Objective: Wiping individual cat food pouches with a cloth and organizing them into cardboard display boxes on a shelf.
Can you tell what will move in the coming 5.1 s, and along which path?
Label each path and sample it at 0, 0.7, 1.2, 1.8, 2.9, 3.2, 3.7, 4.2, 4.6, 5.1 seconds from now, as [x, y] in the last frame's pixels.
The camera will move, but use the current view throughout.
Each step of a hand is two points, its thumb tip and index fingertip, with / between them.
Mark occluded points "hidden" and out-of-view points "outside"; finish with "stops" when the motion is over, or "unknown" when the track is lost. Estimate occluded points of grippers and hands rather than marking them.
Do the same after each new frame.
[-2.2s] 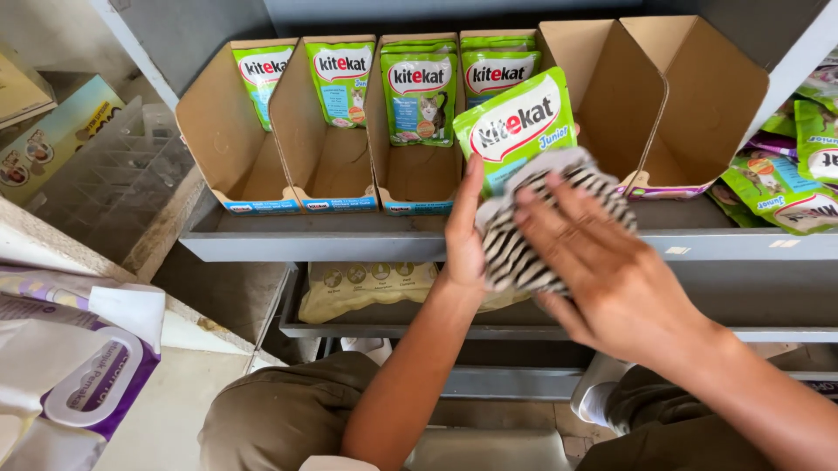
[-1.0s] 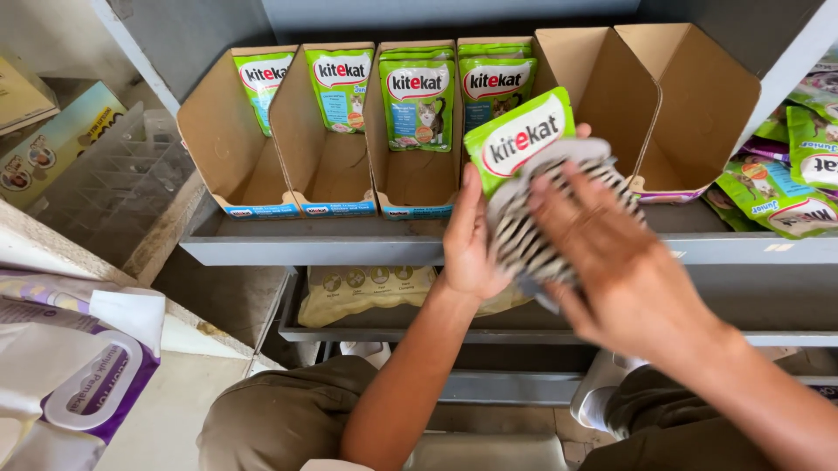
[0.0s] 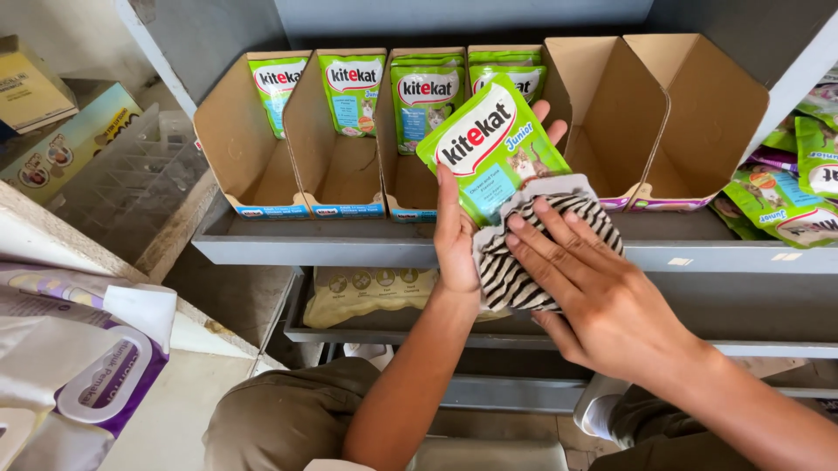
green Kitekat Junior pouch: [495, 157] [469, 158] [485, 160] [479, 157] [495, 169] [533, 172] [561, 174] [528, 186] [527, 158] [538, 170]
black-and-white striped cloth: [542, 246] [653, 175] [537, 250] [544, 236] [593, 201] [550, 205] [546, 208] [562, 187] [555, 220] [630, 191]
left hand: [443, 175]/[492, 135] [411, 167]/[468, 102] [424, 169]/[484, 104] [426, 178]/[478, 125] [449, 166]/[503, 113] [443, 187]/[545, 156] [476, 196]/[538, 172] [450, 179]/[551, 159] [445, 188]/[541, 143] [497, 181]/[537, 161]
right hand: [538, 309]/[516, 237] [644, 213]/[653, 136] [538, 311]/[511, 240] [541, 294]/[521, 221] [607, 244]/[598, 167] [549, 259]/[534, 183] [527, 279]/[516, 200] [547, 242]/[543, 159] [518, 280]/[559, 154] [600, 213]/[614, 208]

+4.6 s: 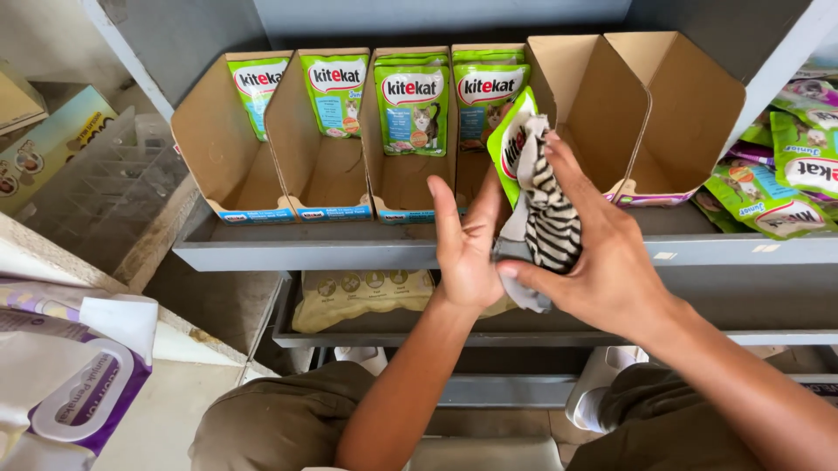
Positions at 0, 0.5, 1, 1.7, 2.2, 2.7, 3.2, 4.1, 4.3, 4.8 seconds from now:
green Kitekat Junior pouch: [516, 154] [527, 166] [509, 179] [517, 158] [528, 178] [521, 160] [530, 178] [527, 173] [540, 158] [531, 158]
black-and-white striped cloth: [545, 216] [617, 186] [540, 182] [539, 187] [558, 187] [527, 229] [566, 180] [563, 182] [536, 222] [556, 200]
left hand: [434, 185]/[529, 139] [486, 178]/[525, 157] [434, 181]/[525, 152] [422, 191]/[517, 167] [431, 187]/[541, 157] [427, 178]/[517, 167] [438, 179]/[543, 151] [432, 176]/[536, 147] [437, 183]/[535, 173] [433, 184]/[524, 158]
right hand: [508, 277]/[548, 150] [587, 209]/[602, 204] [525, 226]/[531, 150] [499, 243]/[514, 163] [534, 223]/[550, 156] [512, 285]/[498, 214] [543, 217]/[555, 151] [546, 218]/[553, 152] [515, 273]/[506, 209] [526, 247]/[542, 174]

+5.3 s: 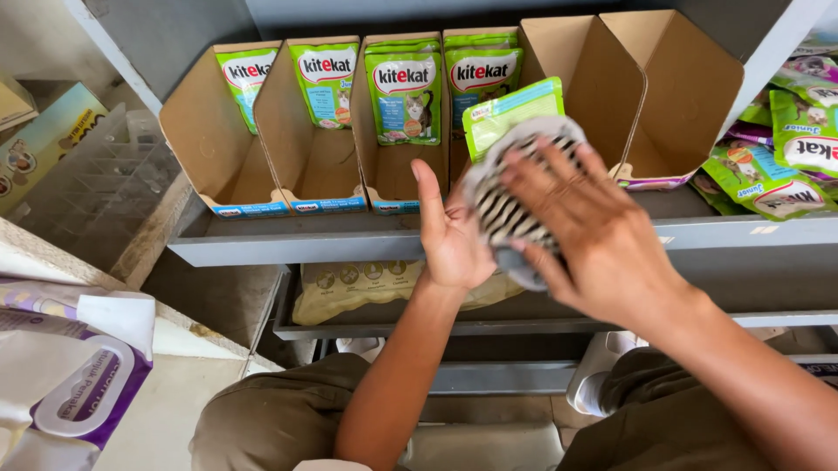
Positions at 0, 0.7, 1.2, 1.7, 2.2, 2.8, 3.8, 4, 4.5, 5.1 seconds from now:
green Kitekat Junior pouch: [516, 137] [511, 148] [525, 133] [506, 132] [505, 131] [496, 136] [457, 138] [468, 132] [467, 140] [476, 141]
black-and-white striped cloth: [526, 196] [546, 180] [523, 198] [546, 191] [530, 193] [516, 223] [526, 207] [518, 226] [548, 192] [560, 187]
left hand: [417, 170]/[506, 151] [414, 167]/[516, 129] [430, 168]/[519, 156] [433, 164]/[515, 136] [431, 164]/[510, 139] [428, 156]/[510, 113] [410, 158]/[454, 113] [418, 158]/[463, 122] [422, 152]/[481, 104] [431, 156]/[487, 115]
right hand: [514, 241]/[510, 173] [530, 225]/[534, 153] [510, 249]/[503, 176] [519, 249]/[528, 173] [518, 240]/[516, 169] [509, 279]/[488, 213] [517, 265]/[505, 196] [511, 287]/[491, 217] [524, 252]/[522, 180] [547, 252]/[524, 184]

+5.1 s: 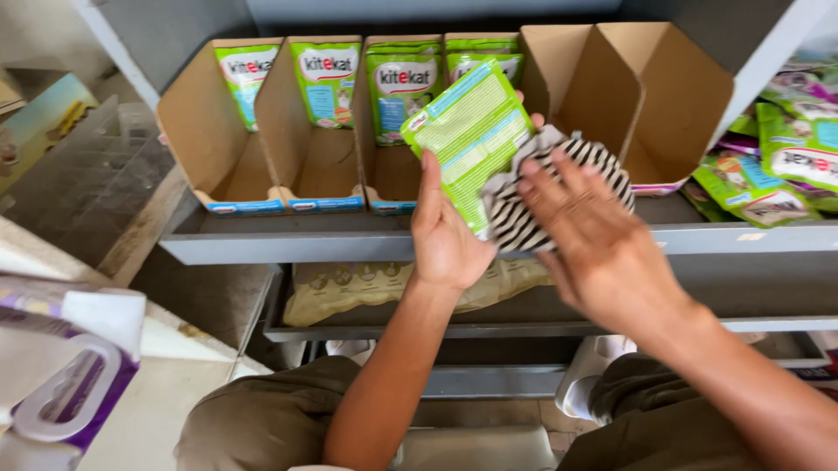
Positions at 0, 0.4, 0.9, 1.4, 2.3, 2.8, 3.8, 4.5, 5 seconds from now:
green Kitekat Junior pouch: [474, 144] [528, 150] [537, 139] [534, 172] [495, 149] [456, 128] [598, 149] [424, 190] [239, 23]
black-and-white striped cloth: [555, 191] [610, 171] [546, 223] [556, 170] [539, 179] [504, 221] [574, 215] [588, 201] [467, 213]
left hand: [429, 158]/[485, 119] [457, 163]/[515, 122] [448, 173]/[543, 144] [456, 178]/[545, 152] [395, 169]/[507, 127] [371, 158]/[474, 104] [496, 194]/[544, 115] [480, 135]/[465, 119] outside/[282, 10]
right hand: [541, 255]/[521, 188] [604, 227]/[604, 153] [539, 281]/[507, 231] [547, 224]/[543, 144] [530, 221]/[529, 143] [513, 276]/[486, 217] [534, 221]/[537, 166] [563, 198]/[569, 211] [471, 238]/[450, 176]

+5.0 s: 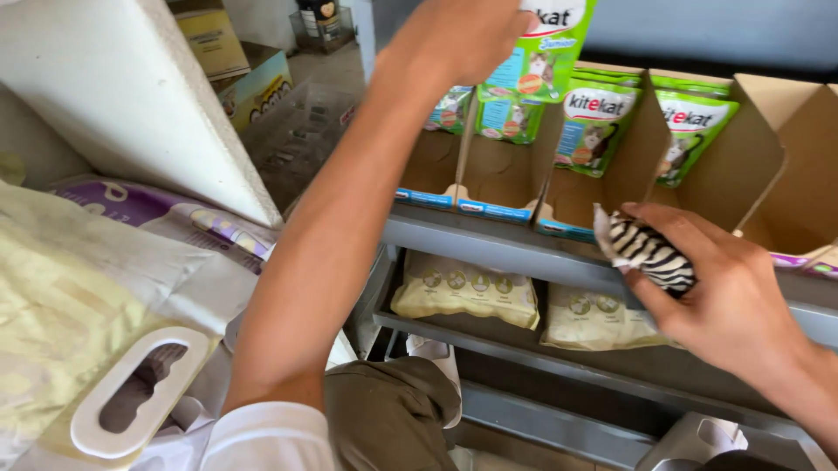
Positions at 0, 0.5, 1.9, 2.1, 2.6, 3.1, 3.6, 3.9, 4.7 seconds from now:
green Kitekat Junior pouch: [537, 46] [505, 97] [514, 85] [509, 91] [586, 85] stops
black-and-white striped cloth: [644, 251] [535, 227] [534, 220] [537, 221] [588, 225] [771, 379] outside outside outside
left hand: [519, 22]/[495, 32] [524, 68]/[535, 47] [522, 136]/[516, 140] [523, 139]/[514, 142] [530, 119]/[533, 118] outside outside outside outside
right hand: [640, 277]/[636, 211] [549, 255]/[526, 199] [544, 247]/[537, 202] [546, 247]/[538, 203] [586, 247]/[579, 186] [768, 394]/[755, 332] outside outside outside

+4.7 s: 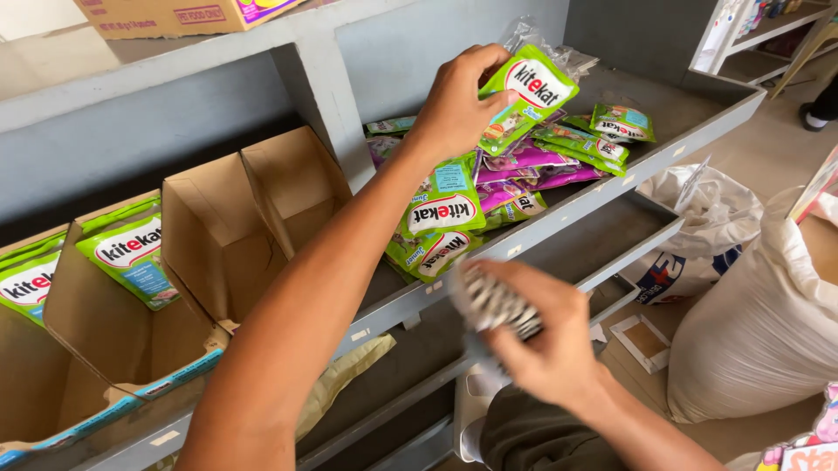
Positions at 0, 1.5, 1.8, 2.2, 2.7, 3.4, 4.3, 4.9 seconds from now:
black-and-white striped cloth: [495, 307] [254, 350] [267, 357] [285, 328] [274, 359] [277, 326] [312, 313] [230, 343]
green Kitekat pouch: [526, 98] [34, 416] [95, 395] [84, 457] [157, 383] [55, 450] [122, 434] [5, 443]
left hand: [506, 100]/[508, 76] [206, 360]/[256, 311] [218, 360]/[275, 311] [212, 368]/[294, 313] [233, 358]/[279, 310] [193, 364]/[275, 288] [220, 343]/[313, 265] [142, 365]/[229, 294]
right hand: [488, 328]/[474, 266] [246, 428]/[213, 349] [263, 430]/[224, 355] [294, 385]/[260, 305] [269, 436]/[231, 356] [285, 381]/[241, 307] [306, 367]/[280, 286] [243, 411]/[184, 334]

